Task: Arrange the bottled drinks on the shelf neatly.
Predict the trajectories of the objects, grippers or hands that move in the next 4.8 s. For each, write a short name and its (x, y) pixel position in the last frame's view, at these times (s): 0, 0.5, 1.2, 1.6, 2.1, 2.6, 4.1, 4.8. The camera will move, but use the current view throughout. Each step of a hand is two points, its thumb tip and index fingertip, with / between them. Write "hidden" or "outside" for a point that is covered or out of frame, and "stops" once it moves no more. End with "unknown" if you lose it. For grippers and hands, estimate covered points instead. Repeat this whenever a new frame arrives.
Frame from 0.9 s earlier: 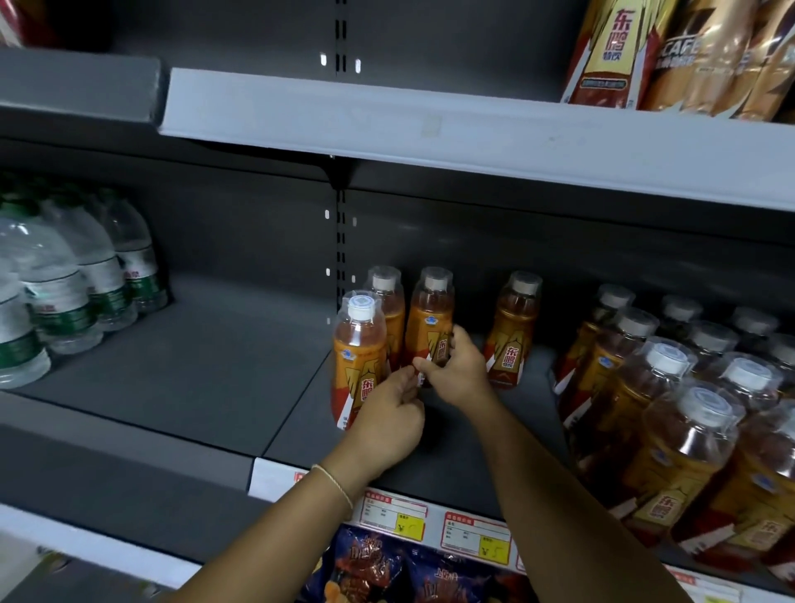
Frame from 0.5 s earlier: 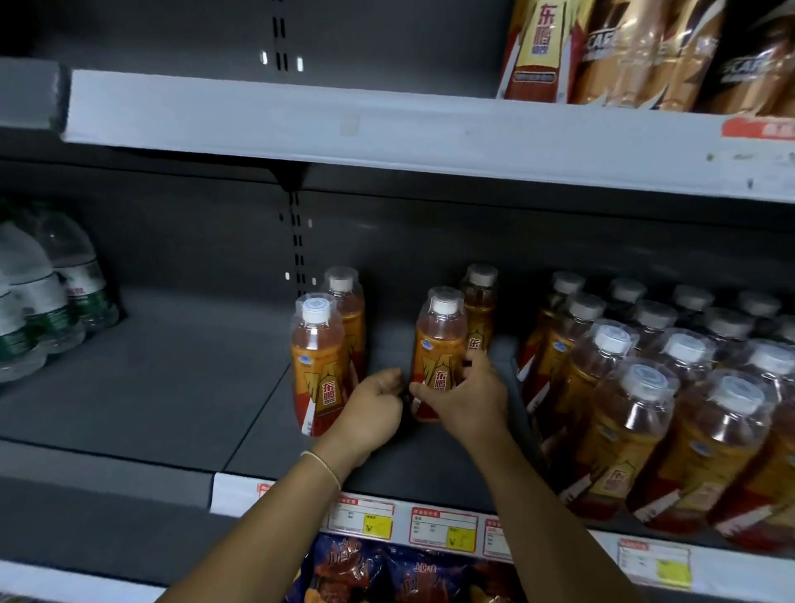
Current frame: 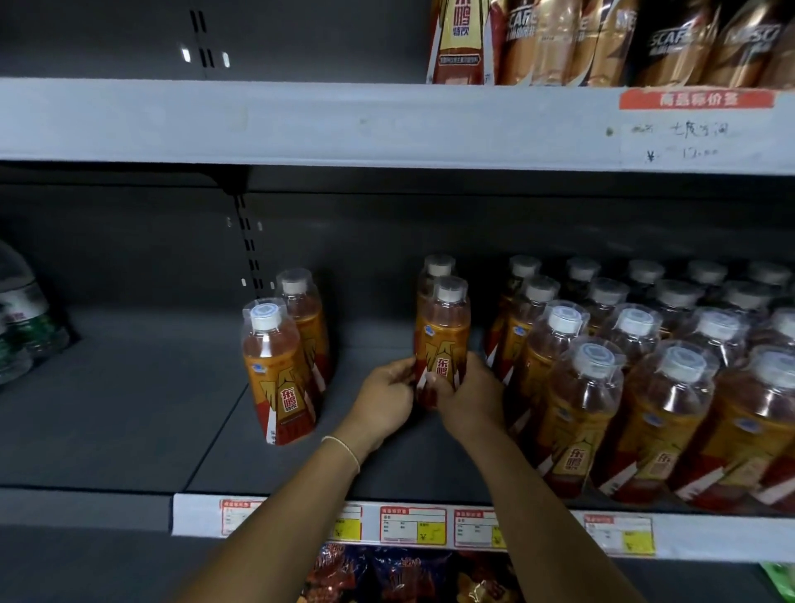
amber energy drink bottle: (443, 342) (438, 339) (435, 308) stops
amber energy drink bottle: (277, 373) (277, 373) (277, 371) (335, 382) (433, 383) (450, 372) (452, 349) (452, 349)
amber energy drink bottle: (307, 326) (307, 326) (307, 326) (307, 326) (307, 326) (307, 326) (330, 384) (442, 421)
left hand: (410, 399)/(438, 365) (406, 397)/(434, 362) (228, 401)/(249, 366) (292, 397)/(316, 394) (394, 388)/(412, 398) (414, 379)/(429, 380) (288, 376)/(313, 400) (399, 403)/(417, 437)
right hand: (430, 371)/(452, 358) (428, 369)/(448, 353) (254, 432)/(287, 385) (307, 442)/(346, 397) (411, 429)/(446, 388) (431, 416)/(462, 379) (322, 426)/(342, 379) (424, 472)/(456, 413)

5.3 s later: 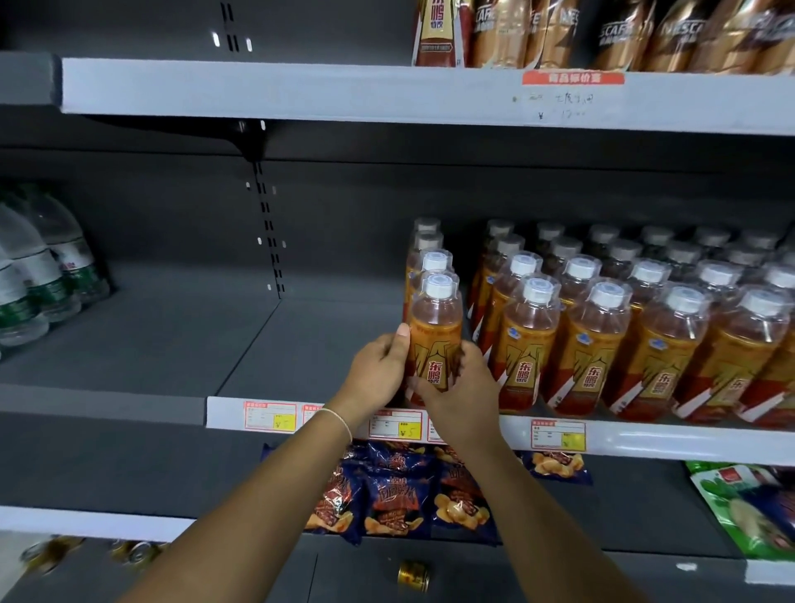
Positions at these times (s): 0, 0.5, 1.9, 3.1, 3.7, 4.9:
amber energy drink bottle: (421, 252) (421, 252) (432, 257) (443, 255) (453, 249) (453, 249)
amber energy drink bottle: (430, 271) (430, 271) (436, 278) (451, 276) (454, 268) (454, 268)
amber energy drink bottle: (435, 338) (433, 337) (441, 336) (456, 336) stops
amber energy drink bottle: (422, 231) (422, 231) (429, 236) (444, 233) (453, 233) (453, 233)
left hand: (404, 322)/(414, 350) (387, 314)/(399, 334) (411, 273)/(451, 283) (423, 274)/(437, 293) (475, 395)/(451, 340) (471, 379)/(435, 368)
right hand: (408, 376)/(450, 341) (403, 377)/(451, 345) (419, 370)/(464, 346) (433, 370)/(478, 348) (505, 392)/(536, 382) (559, 383)/(589, 388)

